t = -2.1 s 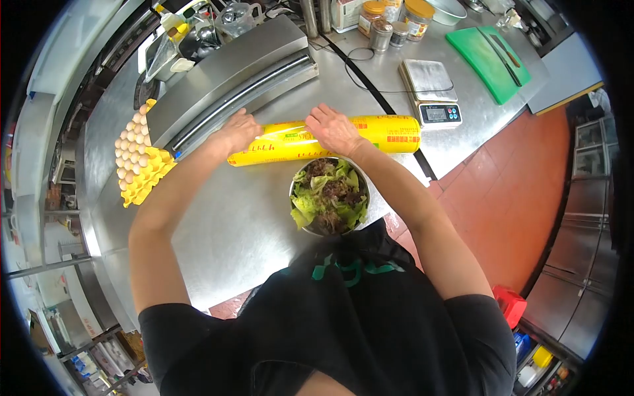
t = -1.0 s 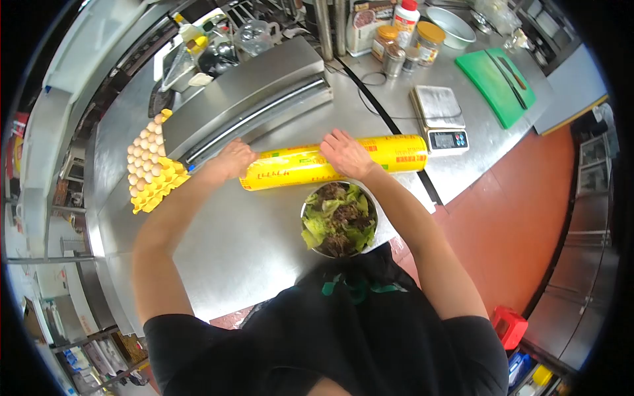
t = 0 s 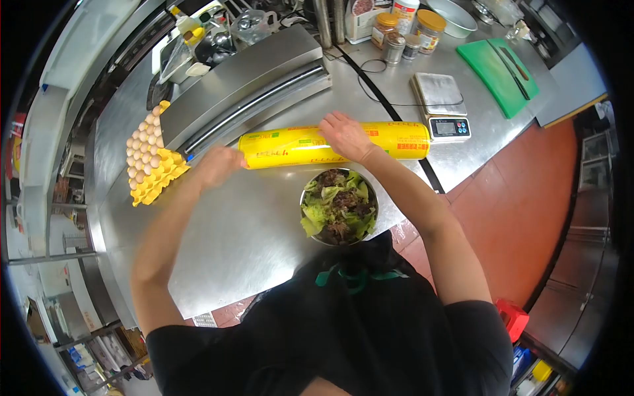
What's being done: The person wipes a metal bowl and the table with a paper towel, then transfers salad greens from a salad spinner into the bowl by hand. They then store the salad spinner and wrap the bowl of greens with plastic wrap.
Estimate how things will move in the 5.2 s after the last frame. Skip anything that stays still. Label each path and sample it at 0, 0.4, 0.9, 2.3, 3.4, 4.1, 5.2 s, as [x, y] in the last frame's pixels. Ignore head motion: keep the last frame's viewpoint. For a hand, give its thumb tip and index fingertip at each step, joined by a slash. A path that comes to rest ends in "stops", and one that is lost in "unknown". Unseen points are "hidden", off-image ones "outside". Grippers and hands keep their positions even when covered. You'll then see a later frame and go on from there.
yellow plastic wrap roll: [334, 143] [338, 143] [346, 146] [346, 146] [350, 147] [351, 150] [345, 141]
left hand: [243, 163]/[241, 155] [321, 152]/[323, 128] [334, 147]/[335, 141] [325, 145]/[328, 140] [325, 145]/[327, 140] [326, 154]/[323, 137] [318, 158]/[314, 129]
right hand: [326, 134]/[325, 129] [320, 141]/[317, 133] [356, 139]/[352, 132] [425, 114]/[425, 106] [386, 150]/[383, 142] [396, 132]/[398, 124] [407, 147]/[411, 132]

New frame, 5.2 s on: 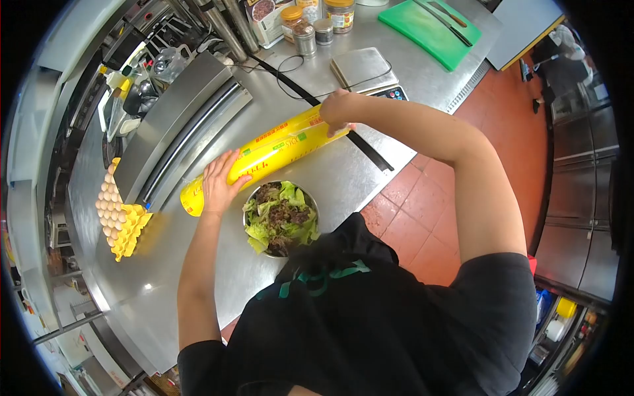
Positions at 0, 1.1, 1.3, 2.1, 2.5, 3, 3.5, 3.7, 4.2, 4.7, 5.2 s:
yellow plastic wrap roll: [267, 153] [261, 149] [253, 149] [249, 152] [247, 152] [249, 153] [246, 155] [244, 161] [232, 154] [238, 153] [208, 187]
left hand: [248, 177]/[237, 151] [245, 170]/[231, 145] [240, 172]/[226, 148] [233, 162]/[226, 147] [233, 156]/[232, 154] [182, 183]/[182, 180] [190, 172]/[186, 169] [198, 180]/[195, 175] [157, 175]/[156, 171] [102, 173]/[102, 168] [265, 335]/[263, 328]
right hand: [333, 139]/[336, 121] [345, 127]/[358, 113] [390, 108]/[402, 106] [306, 128]/[302, 124] [299, 121]/[301, 118] [292, 144]/[302, 134] [287, 121]/[296, 116] [279, 105]/[288, 102] [272, 110]/[275, 89] [252, 38]/[256, 32] [379, 201]/[368, 204]

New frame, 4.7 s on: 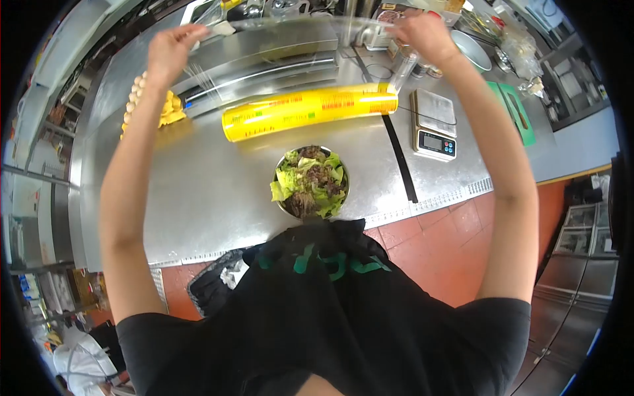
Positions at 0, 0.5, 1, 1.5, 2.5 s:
metal bowl of salad greens: [311, 182] [311, 182] [312, 184] [303, 168] [297, 157]
left hand: [201, 33]/[200, 30] [241, 276]/[245, 268] [279, 213]/[283, 207] [264, 176]/[281, 196] [264, 166]/[272, 158]
right hand: [392, 31]/[395, 30] [424, 198]/[417, 195] [351, 196]/[348, 195] [334, 171]/[341, 173] [334, 168]/[328, 174]

